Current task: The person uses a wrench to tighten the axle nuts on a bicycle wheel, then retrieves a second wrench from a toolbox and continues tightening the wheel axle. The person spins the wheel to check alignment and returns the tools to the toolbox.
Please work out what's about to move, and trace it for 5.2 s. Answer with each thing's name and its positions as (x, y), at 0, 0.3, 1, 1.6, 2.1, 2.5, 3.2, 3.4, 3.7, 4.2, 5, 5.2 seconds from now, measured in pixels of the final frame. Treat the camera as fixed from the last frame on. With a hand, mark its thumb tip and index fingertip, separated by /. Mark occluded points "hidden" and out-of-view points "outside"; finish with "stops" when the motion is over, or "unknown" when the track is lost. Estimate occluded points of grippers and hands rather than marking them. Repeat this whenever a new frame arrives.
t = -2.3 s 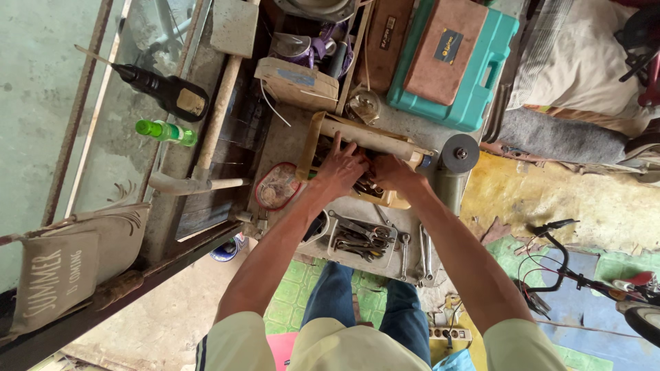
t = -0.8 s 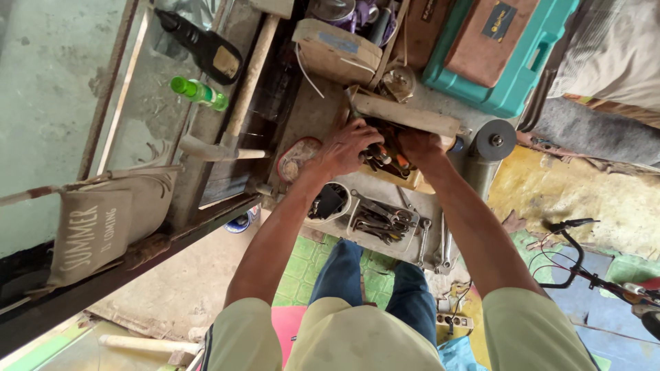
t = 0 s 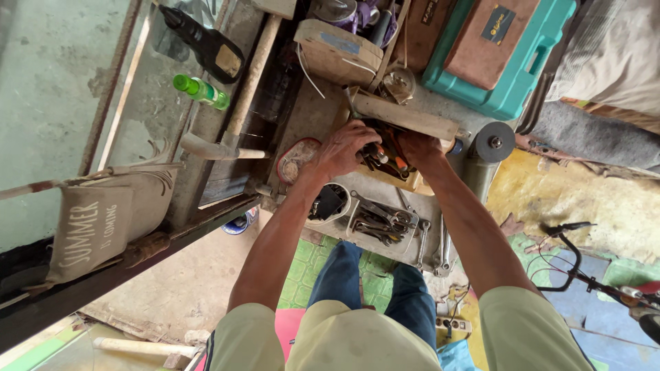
silver combination wrench: hidden hidden hidden hidden (395, 183) (343, 184) (340, 173) (339, 171) (337, 172) (342, 167) (352, 163) (353, 158)
dark metal pliers: (375, 154) (363, 156) (362, 148) hidden hidden hidden hidden hidden hidden hidden hidden hidden
left hand: (362, 157)/(378, 140) (357, 150)/(362, 143) (356, 148)/(357, 134) (360, 163)/(365, 150) (404, 179)/(416, 189) (350, 178)/(361, 190) (347, 171)/(358, 179) (348, 172)/(358, 180) (346, 170)/(357, 179) (351, 167)/(360, 175) (357, 164)/(356, 172) (358, 158)/(353, 167)
right hand: (392, 135)/(389, 120) (391, 135)/(386, 120) (396, 144)/(392, 127) (435, 158)/(436, 159) (423, 207)/(420, 201) (381, 169)/(396, 135) (396, 158)/(390, 142) (383, 161)/(376, 146) (373, 154)/(367, 137) (376, 151)/(368, 135) (394, 166)/(367, 131) (392, 159)/(372, 133)

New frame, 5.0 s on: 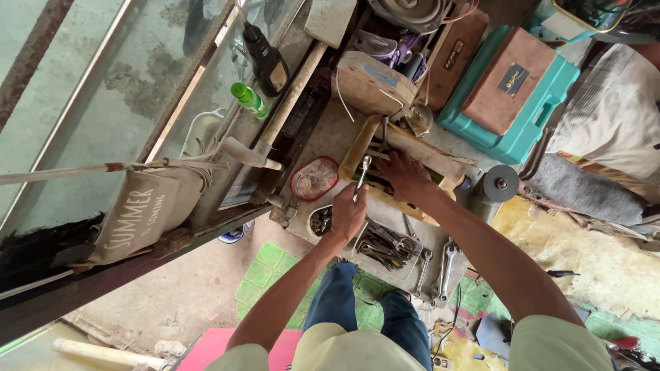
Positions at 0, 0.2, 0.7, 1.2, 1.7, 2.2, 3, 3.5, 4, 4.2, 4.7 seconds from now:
silver combination wrench: (360, 184) (363, 180) (366, 159) (376, 152) (374, 150) (375, 149) (361, 149) (366, 161) (345, 124) (396, 133) (534, 228)
black combination wrench: hidden hidden hidden hidden hidden hidden hidden hidden (372, 161) (413, 171) (539, 273)
left hand: (365, 187)/(363, 194) (368, 181)/(360, 189) (373, 161)/(372, 165) (387, 153)/(386, 150) (385, 148)/(384, 145) (386, 147)/(388, 149) (370, 148)/(369, 152) (379, 168)/(367, 170) (357, 139)/(341, 140) (410, 149)/(402, 155) (543, 245)/(523, 248)
right hand: (398, 193)/(376, 157) (397, 186)/(381, 159) (395, 175)/(392, 159) (373, 190)/(376, 182) (361, 202)/(366, 180) (354, 203)/(364, 166) (371, 187)/(372, 173) (378, 174)/(379, 169) (386, 176)/(391, 156) (421, 187)/(425, 172) (540, 292)/(551, 283)

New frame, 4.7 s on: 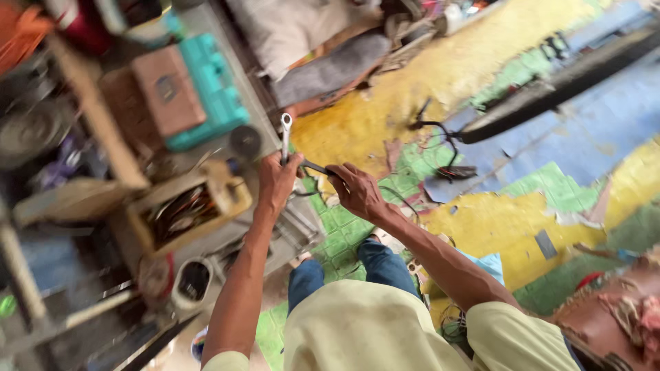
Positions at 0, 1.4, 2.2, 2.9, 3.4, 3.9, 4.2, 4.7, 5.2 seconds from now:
silver combination wrench: (286, 150) (541, 105) (591, 81) (592, 74) (590, 73) (592, 73) (594, 71) stops
black combination wrench: (320, 169) (594, 134) (607, 128) (562, 104) (550, 106) (550, 113) (548, 112) (563, 97) (569, 95)
left hand: (301, 154)/(301, 166) (543, 122)/(528, 129) (587, 101)/(582, 75) (583, 75)/(563, 58) (579, 77)/(560, 59) (582, 76)/(565, 59) (586, 76)/(566, 60) stops
right hand: (331, 178)/(328, 168) (636, 145)/(620, 138) (643, 122)/(633, 133) (586, 90)/(579, 95) (567, 91)/(566, 101) (541, 114)/(544, 110) (546, 107)/(544, 108) (570, 89)/(566, 95) (574, 82)/(568, 92)

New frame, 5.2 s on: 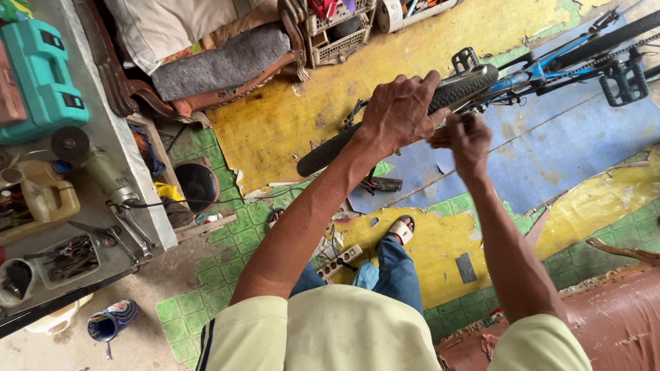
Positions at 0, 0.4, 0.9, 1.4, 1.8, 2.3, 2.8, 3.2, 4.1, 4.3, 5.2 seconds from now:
silver combination wrench: (455, 107) (453, 110) (448, 114) (447, 113) (447, 113) (448, 112) (445, 116) (446, 115) (443, 116) (450, 111) (462, 150)
black combination wrench: (448, 126) (442, 129) (454, 135) (443, 128) (441, 127) (453, 146) (422, 178) (375, 179) (368, 170) (376, 180) (434, 183)
left hand: (445, 114)/(427, 92) (441, 116)/(422, 94) (438, 121)/(420, 99) (438, 121)/(420, 99) (437, 124)/(419, 99) (440, 124)/(423, 97) (440, 116)/(422, 93) (438, 116)/(420, 92) (441, 115)/(423, 92) (444, 114)/(420, 86) (480, 138)/(483, 146)
right hand: (452, 113)/(448, 122) (464, 100)/(450, 113) (481, 120)/(467, 128) (465, 104)/(449, 116) (448, 101)/(438, 113) (468, 151)/(460, 150) (424, 206)/(420, 193) (370, 191)/(370, 179) (367, 172)/(366, 168) (375, 192)/(374, 187) (438, 200)/(465, 168)

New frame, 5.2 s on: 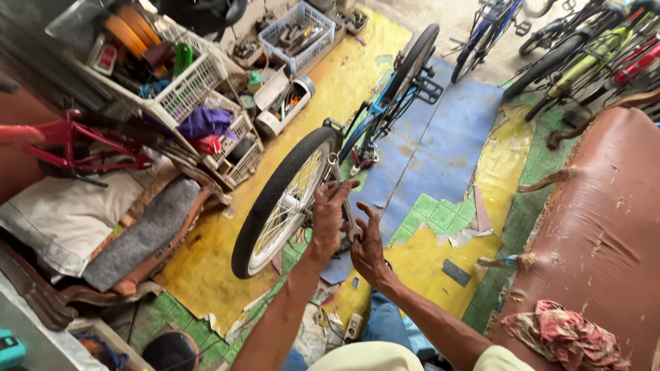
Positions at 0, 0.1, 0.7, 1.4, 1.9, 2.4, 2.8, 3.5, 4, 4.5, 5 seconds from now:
silver combination wrench: (342, 196) (350, 194) (352, 198) (335, 214) (275, 263) (271, 250) (275, 261) (342, 204) (337, 194) (344, 208) (329, 305)
black combination wrench: (343, 229) (344, 229) (347, 228) (335, 242) (282, 291) (246, 284) (252, 285) (248, 217) (249, 223) (246, 258) (270, 295)
left hand: (346, 181)/(355, 184) (347, 181)/(341, 172) (350, 177)/(361, 189) (341, 198)/(348, 212) (280, 240)/(294, 252) (260, 252)/(269, 264) (273, 260)/(273, 258) (288, 222)/(262, 211) (290, 228)/(262, 219) (286, 258)/(266, 251) (288, 279)/(276, 280)
right hand: (359, 238)/(359, 205) (364, 234)/(366, 202) (358, 231)/(361, 196) (348, 234)/(343, 211) (291, 269)/(276, 270) (277, 241)/(276, 241) (278, 256)/(278, 258) (347, 203)/(344, 203) (335, 197)/(336, 201) (340, 213)/(349, 210) (359, 276)/(349, 269)

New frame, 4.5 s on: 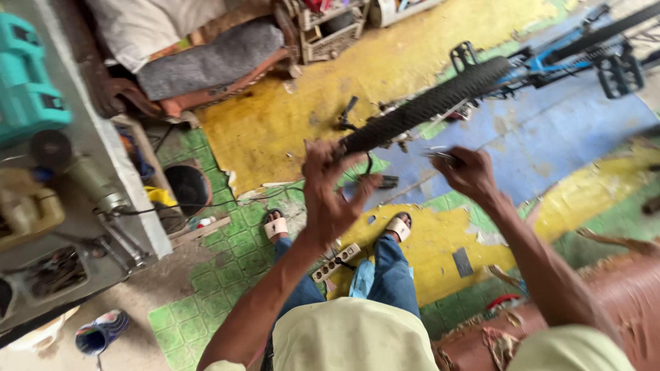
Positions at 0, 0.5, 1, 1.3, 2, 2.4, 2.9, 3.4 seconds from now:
silver combination wrench: (443, 156) (420, 265) (360, 253) (312, 257) (142, 233) (144, 233) (140, 234) (136, 235)
black combination wrench: (335, 155) (334, 203) (228, 210) (199, 238) (143, 257) (130, 246) stops
left hand: (379, 180)/(360, 160) (363, 200)/(348, 193) (260, 211)/(253, 214) (224, 231)/(220, 236) (153, 258)/(135, 250) (123, 237)/(115, 233) (113, 222)/(108, 225) (56, 224)/(38, 229)
right hand: (434, 157)/(443, 159) (477, 259)/(466, 244) (385, 214)/(376, 198) (330, 211)/(319, 194) (163, 234)/(157, 232) (139, 231)/(137, 228) (137, 219)/(135, 221) (57, 179)/(35, 154)

